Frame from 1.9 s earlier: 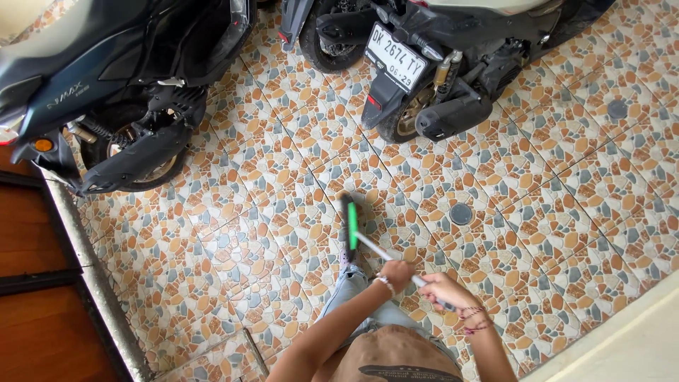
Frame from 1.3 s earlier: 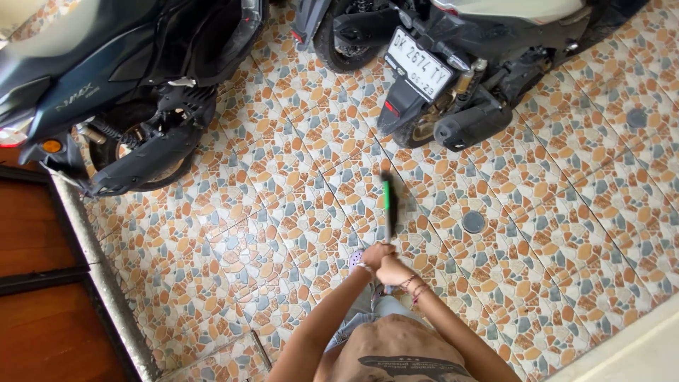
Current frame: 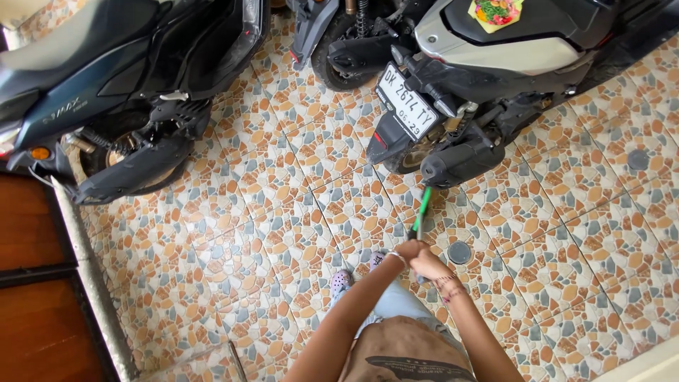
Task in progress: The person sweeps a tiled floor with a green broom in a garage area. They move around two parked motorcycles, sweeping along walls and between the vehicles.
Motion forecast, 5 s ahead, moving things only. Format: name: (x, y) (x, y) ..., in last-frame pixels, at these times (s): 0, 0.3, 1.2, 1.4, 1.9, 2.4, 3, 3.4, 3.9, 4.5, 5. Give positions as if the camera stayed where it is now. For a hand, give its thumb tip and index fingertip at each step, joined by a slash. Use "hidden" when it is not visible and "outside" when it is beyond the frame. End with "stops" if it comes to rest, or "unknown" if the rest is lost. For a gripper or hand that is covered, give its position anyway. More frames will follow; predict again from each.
green broom with black bristles: (422, 216) (360, 211) (351, 206) (294, 219) (242, 226) (296, 188) (230, 222) (281, 155) (274, 152) (250, 156) (294, 92)
left hand: (426, 248)/(428, 256) (384, 247)/(387, 244) (367, 241)/(369, 246) (324, 254)/(323, 257) (309, 241)/(306, 238) (327, 228)/(325, 228) (287, 236)/(282, 231) (336, 181)/(335, 179) (313, 177)/(313, 179) (323, 171)/(318, 168) (330, 129)/(333, 127)
right hand: (417, 268)/(414, 265) (387, 257)/(387, 262) (350, 261)/(357, 268) (309, 271)/(316, 275) (303, 247)/(305, 246) (308, 240)/(314, 246) (273, 236)/(280, 237) (332, 176)/(336, 181) (297, 173)/(305, 179) (311, 143)/(314, 149) (287, 113)/(290, 117)

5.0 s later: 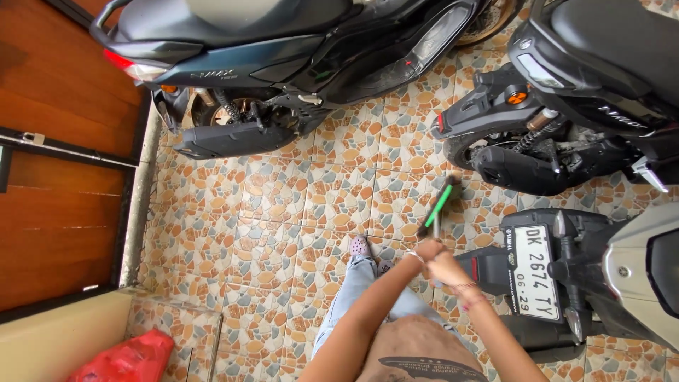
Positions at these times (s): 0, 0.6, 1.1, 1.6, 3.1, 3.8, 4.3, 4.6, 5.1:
green broom with black bristles: (436, 213) (308, 214) (370, 179) (295, 198) (341, 117) (290, 132) (277, 157) (285, 148) (190, 207)
left hand: (441, 253)/(445, 253) (369, 246)/(365, 239) (388, 223)/(391, 222) (340, 232)/(340, 233) (410, 145)/(404, 143) (333, 152)/(333, 154) (347, 166)/(340, 167) (319, 173)/(323, 168) (260, 206)/(254, 201)
right hand: (426, 259)/(426, 265) (373, 248)/(375, 245) (358, 240)/(373, 238) (330, 243)/(334, 243) (415, 126)/(415, 132) (326, 155)/(328, 154) (337, 154)/(336, 162) (305, 175)/(306, 181) (248, 210)/(250, 211)

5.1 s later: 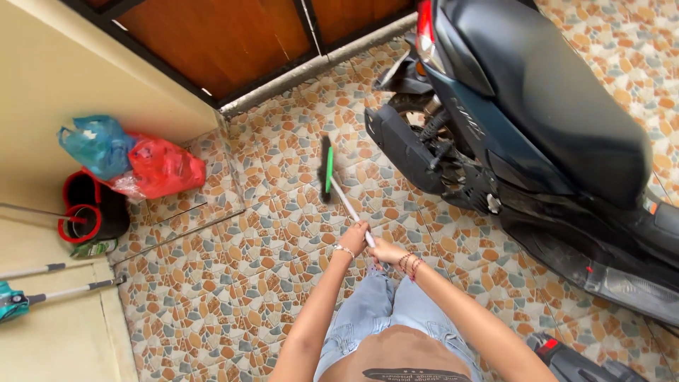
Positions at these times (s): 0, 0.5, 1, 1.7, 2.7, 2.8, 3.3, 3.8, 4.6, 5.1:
green broom with black bristles: (334, 184) (289, 282) (311, 237) (279, 210) (283, 153) (276, 179) (282, 240) (269, 164) (229, 274) (213, 237)
left hand: (368, 238)/(370, 231) (343, 285)/(340, 286) (364, 233)/(364, 231) (341, 205)/(337, 209) (337, 167)/(336, 174) (336, 179)/(335, 186) (324, 212)/(325, 217) (317, 183)/(317, 187) (287, 245)/(282, 249) (265, 241)/(262, 247)
right hand: (365, 252)/(364, 247) (343, 296)/(346, 297) (358, 242)/(362, 244) (340, 210)/(348, 212) (330, 184)/(342, 186) (337, 195)/(347, 196) (323, 213)/(327, 214) (299, 205)/(310, 211) (267, 253)/(273, 253) (256, 257)/(263, 260)

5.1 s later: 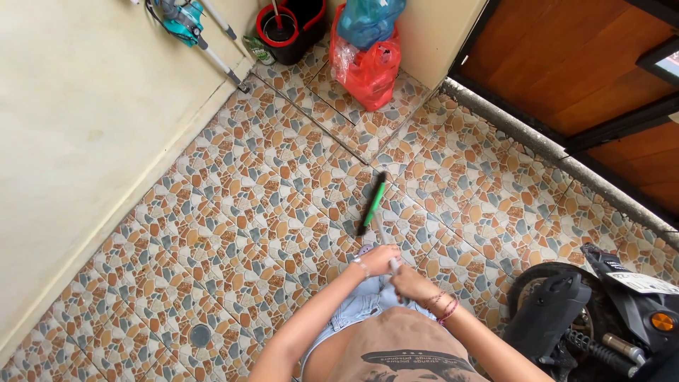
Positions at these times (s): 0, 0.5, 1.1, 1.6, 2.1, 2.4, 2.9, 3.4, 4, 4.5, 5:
green broom with black bristles: (377, 213) (310, 202) (398, 181) (309, 128) (400, 131) (390, 116) (441, 129) (404, 190) (408, 128) (291, 230) (303, 207)
left hand: (401, 266)/(393, 265) (359, 243)/(359, 237) (406, 234)/(400, 235) (346, 177)/(342, 174) (399, 186)/(401, 183) (408, 182)/(410, 173) (399, 188)/(415, 186) (353, 224)/(362, 224) (341, 175)/(344, 179) (245, 196)/(247, 206) (266, 189)/(269, 193)
right hand: (392, 281)/(392, 288) (365, 251)/(369, 244) (383, 250)/(384, 258) (347, 188)/(353, 186) (387, 179)/(382, 188) (412, 172)/(413, 176) (397, 176)/(400, 180) (360, 197)/(354, 202) (323, 159)/(328, 164) (244, 177)/(238, 177) (243, 172)/(244, 172)

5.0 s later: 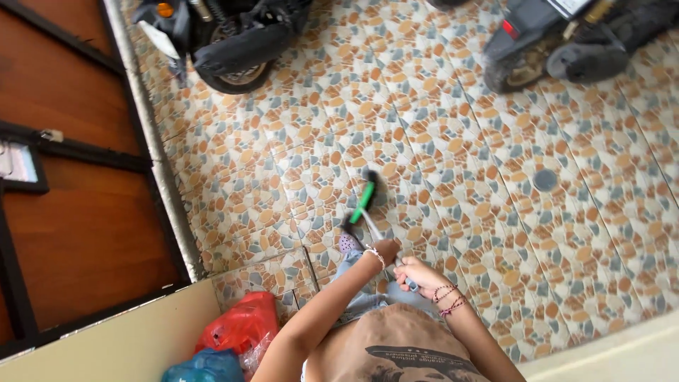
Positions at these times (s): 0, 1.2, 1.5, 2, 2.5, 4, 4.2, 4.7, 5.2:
green broom with black bristles: (365, 213) (487, 289) (538, 320) outside (572, 311) outside outside outside outside
left hand: (395, 256)/(394, 251) (483, 335)/(482, 331) outside outside (552, 365)/(553, 362) outside outside outside outside
right hand: (397, 272)/(397, 270) outside outside outside outside outside outside outside outside

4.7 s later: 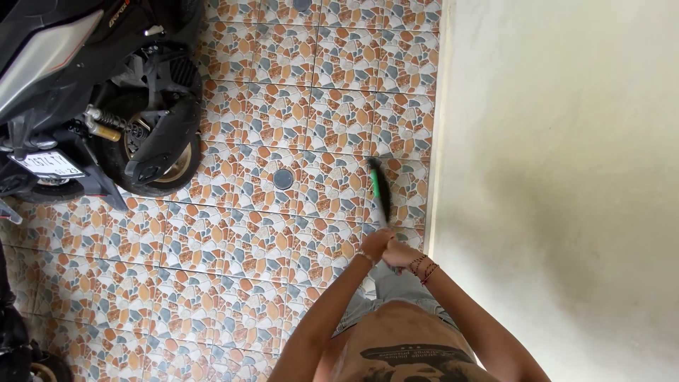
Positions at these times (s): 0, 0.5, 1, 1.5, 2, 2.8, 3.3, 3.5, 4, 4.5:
green broom with black bristles: (379, 199) (378, 174) (415, 139) (337, 169) (417, 79) (350, 74) (429, 30) (415, 24) (346, 52) outside
left hand: (391, 242)/(394, 240) (430, 217)/(428, 215) (422, 183)/(421, 188) (384, 190)/(384, 191) (448, 132)/(446, 128) (411, 110)/(410, 111) (445, 77)/(443, 77) (420, 78)/(419, 81) (402, 70)/(400, 73) outside
right hand: (386, 259)/(388, 260) (447, 219)/(450, 216) (416, 200)/(417, 204) (404, 189)/(402, 187) (456, 123)/(454, 127) (432, 78)/(428, 82) (439, 68)/(439, 78) (419, 65)/(419, 73) (426, 23)/(420, 30) outside

